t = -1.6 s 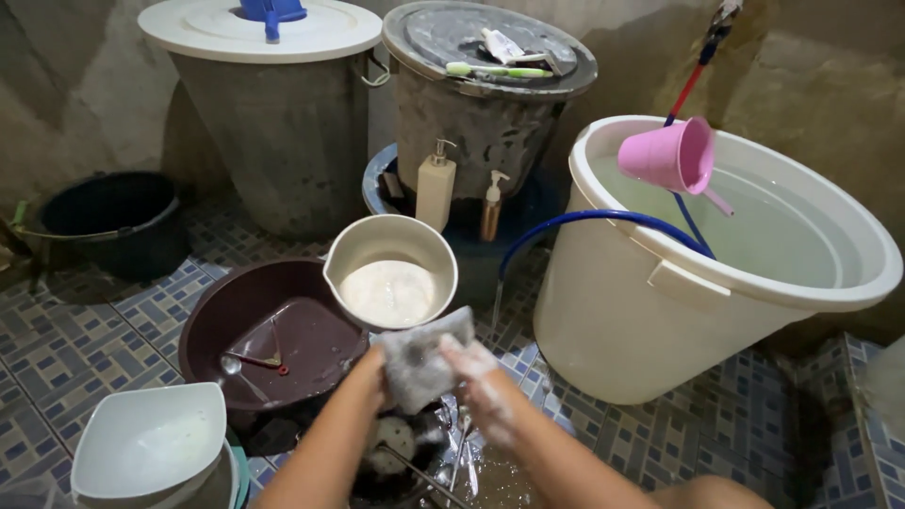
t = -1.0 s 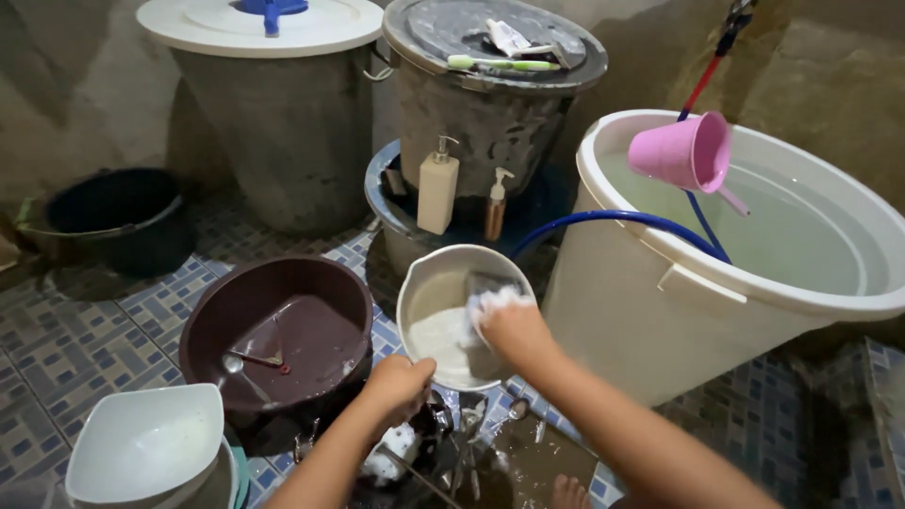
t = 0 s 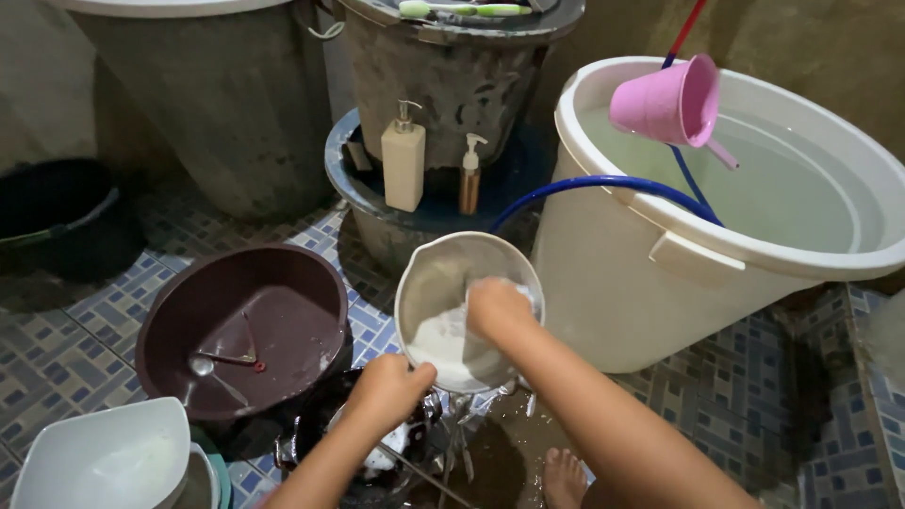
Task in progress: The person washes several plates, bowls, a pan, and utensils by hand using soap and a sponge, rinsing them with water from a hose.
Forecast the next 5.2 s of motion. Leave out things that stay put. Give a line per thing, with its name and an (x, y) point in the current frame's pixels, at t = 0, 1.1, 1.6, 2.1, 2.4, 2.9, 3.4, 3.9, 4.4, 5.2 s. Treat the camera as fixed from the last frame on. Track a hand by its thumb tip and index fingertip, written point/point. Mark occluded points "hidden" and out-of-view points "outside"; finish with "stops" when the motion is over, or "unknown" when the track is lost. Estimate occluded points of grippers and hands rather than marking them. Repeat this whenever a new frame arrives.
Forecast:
metal saucepan with spout: (467, 311) (454, 295) (466, 314) (475, 306) (471, 305) (453, 312) (462, 305) (468, 290) (453, 307) (457, 322)
soapy grey sponge: (506, 296) (425, 341) (415, 327) (420, 290) (417, 274) (498, 315) (457, 341) (409, 296) (488, 265) (471, 290)
left hand: (429, 371)/(415, 386) (421, 364)/(407, 382) (427, 385)/(415, 396) (433, 376)/(428, 383) (457, 394)/(450, 374) (428, 374)/(404, 402) (416, 367)/(401, 389) (434, 344)/(420, 381) (407, 367)/(394, 389) (415, 378)/(392, 391)
right hand: (466, 319)/(472, 313) (429, 365)/(424, 335) (411, 327)/(412, 326) (424, 295)/(416, 285) (415, 296)/(404, 279) (472, 366)/(483, 348) (476, 363)/(475, 346) (409, 311)/(402, 295) (474, 288)/(475, 284) (443, 330)/(453, 309)

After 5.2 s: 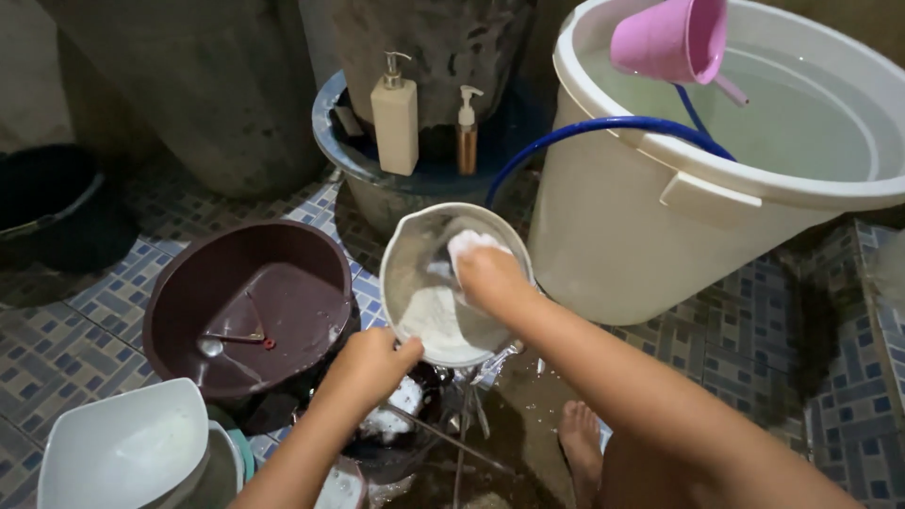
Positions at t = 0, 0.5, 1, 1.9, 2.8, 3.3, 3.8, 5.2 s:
metal saucepan with spout: (455, 284) (447, 288) (436, 274) (455, 254) (431, 268) (452, 265) (336, 175) (367, 207)
soapy grey sponge: (468, 252) (428, 283) (423, 283) (442, 240) (457, 199) (513, 211) (426, 249) (466, 223)
left hand: (417, 343)/(394, 357) (411, 349)/(388, 361) (417, 347)/(393, 354) (419, 338)/(414, 334) (424, 341)/(401, 353) (442, 336)/(420, 337) (372, 264)/(393, 287) (389, 281)/(385, 306)
right hand: (442, 294)/(450, 273) (438, 304)/(433, 293) (425, 281)/(431, 278) (418, 232)/(422, 245) (467, 219)/(465, 184) (508, 223)/(499, 208) (423, 229)/(414, 229) (451, 219)/(454, 206)

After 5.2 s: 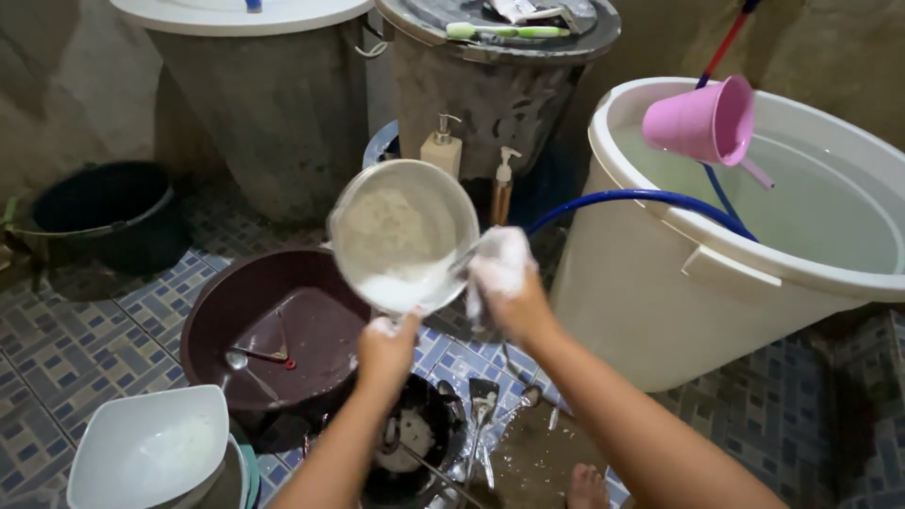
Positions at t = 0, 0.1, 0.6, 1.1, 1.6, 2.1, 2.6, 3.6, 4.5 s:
metal saucepan with spout: (403, 238) (417, 237) (454, 267) (485, 395) (374, 275) (6, 279) outside outside outside
soapy grey sponge: (495, 263) (529, 234) (521, 231) (456, 312) (427, 317) (249, 359) (183, 484) (261, 486) outside
left hand: (414, 309)/(407, 333) (420, 316)/(405, 336) (424, 335)/(404, 321) (401, 379)/(402, 377) (364, 356)/(364, 360) (159, 324)/(216, 317) (114, 500)/(195, 490) outside outside
right hand: (482, 257)/(485, 246) (527, 217)/(528, 214) (504, 220)/(514, 199) (451, 320)/(458, 315) (418, 329)/(399, 299) (221, 379)/(219, 345) outside/(190, 474) (251, 503)/(248, 484) outside

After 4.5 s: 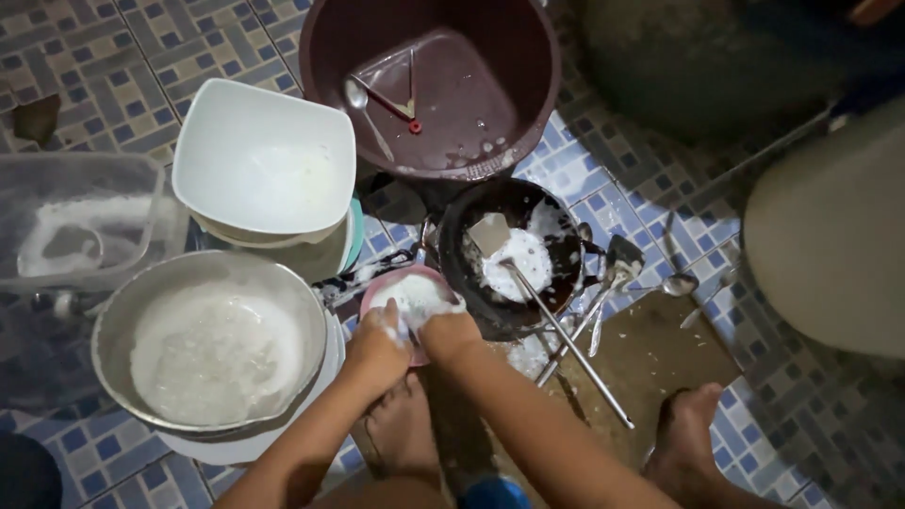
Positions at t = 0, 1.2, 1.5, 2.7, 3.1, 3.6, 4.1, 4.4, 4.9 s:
soapy grey sponge: (417, 314) (536, 287) (541, 284) (785, 227) (783, 232) (774, 234) (793, 188) (904, 48) (774, 178)
black two-handled wok: (511, 257) (520, 253) (536, 243) (735, 208) (728, 218) (738, 189) (636, 193) (720, 164) (729, 98)
long metal spatula: (549, 317) (531, 344) (546, 358) hidden hidden hidden hidden hidden hidden
left hand: (405, 343)/(392, 300) (469, 267)/(456, 259) (501, 228)/(490, 219) (676, 165)/(669, 143) (701, 153)/(704, 133) (723, 139)/(724, 116) (575, 144)/(567, 120) (631, 118)/(613, 105) (625, 148)/(626, 152)
right hand: (425, 332)/(419, 324) (521, 310)/(536, 306) (530, 301)/(546, 297) (767, 233)/(761, 228) (766, 239)/(763, 239) (757, 244)/(755, 243) (778, 183)/(776, 159) (865, 76)/(856, 78) (745, 234)/(741, 154)

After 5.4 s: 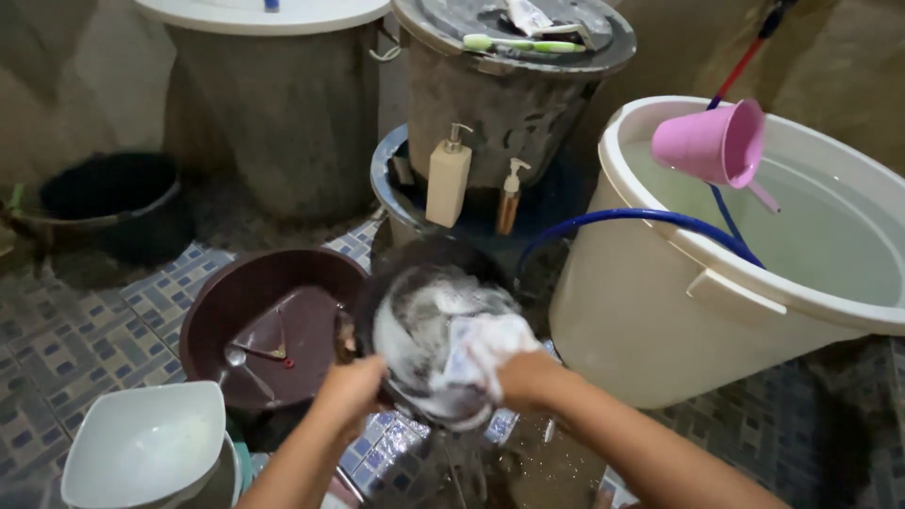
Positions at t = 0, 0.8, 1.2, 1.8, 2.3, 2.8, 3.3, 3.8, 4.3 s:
soapy grey sponge: (477, 351) (472, 365) (464, 309) (494, 272) (508, 278) (486, 289) (473, 282) (443, 303) (418, 356)
black two-handled wok: (438, 334) (431, 325) (472, 358) (468, 336) (473, 337) (468, 348) (487, 338) (473, 336) (460, 342)
left hand: (395, 364)/(403, 361) (388, 367)/(400, 371) (415, 381)/(419, 377) (416, 375)/(425, 367) (432, 378)/(432, 359) (431, 383)/(423, 357) (439, 380)/(435, 359) (420, 379)/(420, 372) (406, 378)/(409, 359)
right hand: (458, 367)/(456, 320) (491, 379)/(490, 373) (468, 321)/(463, 312) (490, 284)/(485, 270) (489, 286)/(491, 273) (472, 296)/(485, 276) (470, 307)/(475, 279) (447, 319)/(444, 294) (449, 377)/(431, 347)

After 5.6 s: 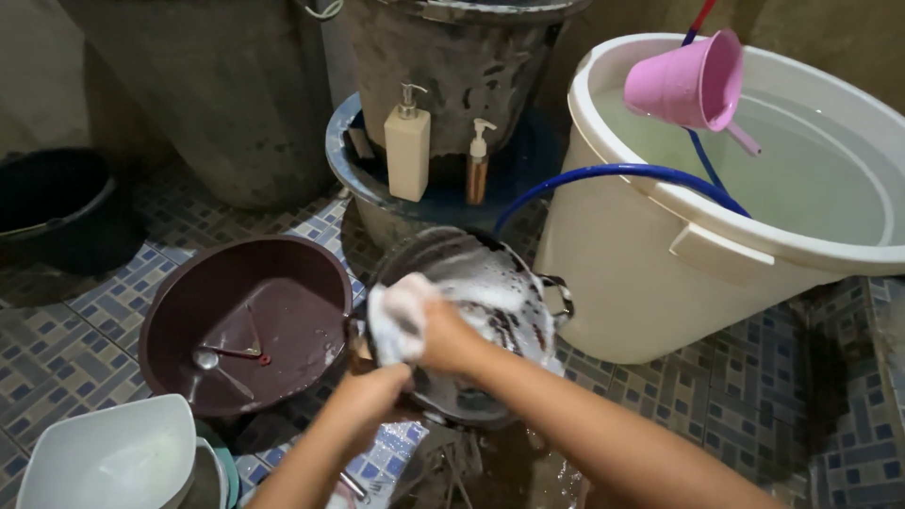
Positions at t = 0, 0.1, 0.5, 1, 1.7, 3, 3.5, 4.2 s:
soapy grey sponge: (396, 322) (393, 339) (487, 274) (448, 326) (373, 352) (428, 314) (414, 327) (464, 292)
black two-handled wok: (458, 325) (447, 317) (422, 322) (388, 283) (479, 360) (447, 357) (447, 354) (396, 353)
left hand: (409, 372)/(413, 356) (394, 367)/(403, 360) (377, 365)/(374, 332) (353, 348)/(345, 319) (412, 385)/(423, 365) (388, 374)/(389, 349) (406, 367)/(387, 318) (355, 366)/(346, 326)
right hand: (390, 334)/(386, 307) (397, 367)/(383, 341) (478, 290)/(476, 280) (450, 343)/(443, 318) (396, 372)/(361, 358) (429, 339)/(419, 315) (423, 341)/(414, 312) (469, 261)/(448, 266)

